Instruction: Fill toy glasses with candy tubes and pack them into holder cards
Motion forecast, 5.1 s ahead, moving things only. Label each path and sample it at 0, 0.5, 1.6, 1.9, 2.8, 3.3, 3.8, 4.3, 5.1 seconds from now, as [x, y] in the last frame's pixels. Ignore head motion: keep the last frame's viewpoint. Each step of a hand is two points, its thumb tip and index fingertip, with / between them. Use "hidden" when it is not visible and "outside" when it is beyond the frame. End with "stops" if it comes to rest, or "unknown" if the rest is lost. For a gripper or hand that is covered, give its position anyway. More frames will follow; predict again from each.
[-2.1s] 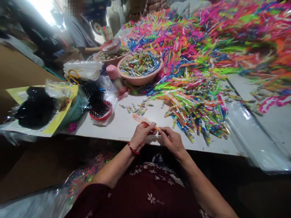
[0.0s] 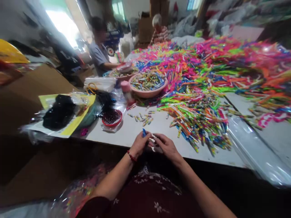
blue toy glasses: [145, 135] [149, 152] [147, 158] [177, 124] hidden hidden hidden hidden hidden
candy tube: [153, 138] [160, 138] [161, 150] [193, 127] hidden hidden hidden hidden hidden
pink toy glasses: [131, 107] [131, 107] [131, 107] [131, 107] [129, 107] [145, 110] [145, 119] [148, 137] [148, 139]
candy tube: hidden hidden hidden hidden [160, 129] [165, 136] [167, 134] [164, 146] [163, 147]
left hand: [152, 132]/[150, 134] [157, 140]/[157, 142] [160, 152]/[157, 155] [146, 123]/[147, 126] [140, 108]/[139, 106] [144, 113]/[143, 112] [149, 115]/[143, 114] [157, 137]/[154, 138] [159, 140]/[154, 142]
right hand: [154, 138]/[152, 135] [161, 139]/[158, 135] [162, 152]/[158, 150] [193, 130]/[192, 124] [161, 130]/[159, 130] [165, 136]/[164, 134] [167, 134]/[165, 132] [157, 146]/[158, 143] [164, 149]/[162, 147]

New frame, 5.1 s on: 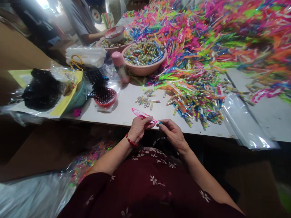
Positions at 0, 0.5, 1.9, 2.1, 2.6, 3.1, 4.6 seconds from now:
pink toy glasses: [145, 116] [145, 116] [201, 91] stops
yellow-green toy glasses: hidden hidden hidden [141, 80] [137, 90] [151, 121] [145, 135]
candy tube: hidden hidden [157, 101] [155, 102] [166, 108] [163, 111] [160, 129]
left hand: [155, 116]/[151, 118] [155, 117]/[151, 119] [146, 93]/[147, 93] [144, 85]/[143, 85] [133, 94]/[133, 93] [149, 125]/[148, 121] [158, 130]/[158, 132]
right hand: [160, 124]/[158, 123] [160, 125]/[159, 124] [163, 103]/[161, 99] [158, 104]/[156, 105] [162, 108]/[163, 108] [157, 111]/[156, 111] [162, 128]/[159, 128]

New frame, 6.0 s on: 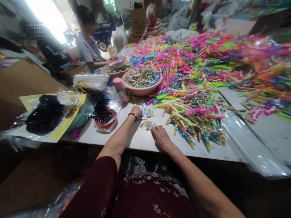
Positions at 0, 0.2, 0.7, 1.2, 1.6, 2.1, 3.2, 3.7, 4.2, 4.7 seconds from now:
blue toy glasses: [144, 110] [144, 108] [140, 110] [145, 133] [148, 137] [148, 138] hidden hidden hidden hidden
candy tube: [152, 127] [155, 135] [160, 138] [161, 142] [164, 142] [163, 145] hidden hidden hidden hidden
left hand: [142, 112]/[141, 111] [143, 112]/[138, 110] [142, 111]/[139, 109] [153, 134]/[149, 131] [157, 137]/[152, 133] [159, 140]/[154, 136] [150, 102]/[149, 101] [151, 100]/[150, 97] [169, 96]/[160, 89] [168, 94]/[164, 95]
right hand: [153, 133]/[151, 132] [155, 135]/[153, 135] [160, 139]/[157, 135] [161, 143]/[160, 139] [164, 145]/[163, 141] [163, 148]/[161, 145] [151, 127]/[150, 126] stops

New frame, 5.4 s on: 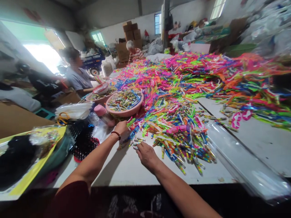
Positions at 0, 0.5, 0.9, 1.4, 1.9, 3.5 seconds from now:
bunch of colorful toy glasses: [133, 124] [130, 137] [130, 137] [130, 137] [121, 140] [122, 138]
left hand: [128, 128]/[128, 126] [141, 129]/[142, 119] [148, 127]/[150, 115] [135, 121]/[137, 119] [117, 131]/[118, 129] [126, 197]/[125, 190]
right hand: [137, 150]/[137, 149] [138, 150]/[137, 149] [138, 150]/[137, 149] [137, 150]/[137, 149] [137, 149]/[137, 148] [134, 203]/[134, 191]

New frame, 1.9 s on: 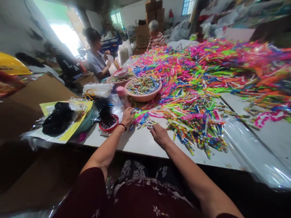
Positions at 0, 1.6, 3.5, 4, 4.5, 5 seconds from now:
left hand: [135, 112]/[136, 110] [143, 157]/[141, 154] unknown
right hand: [151, 129]/[151, 129] [149, 162]/[148, 156] unknown

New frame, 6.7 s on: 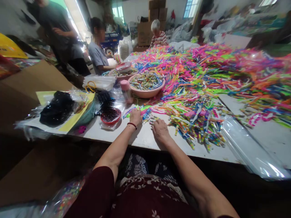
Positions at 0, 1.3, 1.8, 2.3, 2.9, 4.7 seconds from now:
pink toy glasses: [139, 110] [139, 154] [140, 166] [140, 167] [141, 169] hidden
candy tube: [154, 122] [157, 144] [156, 152] [157, 155] [158, 160] hidden
left hand: [142, 114]/[142, 113] [145, 139]/[143, 141] [154, 155]/[152, 159] [156, 159]/[153, 163] [157, 163]/[155, 167] unknown
right hand: [152, 126]/[152, 125] [158, 146]/[152, 143] [157, 154]/[154, 151] [159, 157]/[157, 153] [161, 162]/[157, 159] [165, 127]/[163, 130]

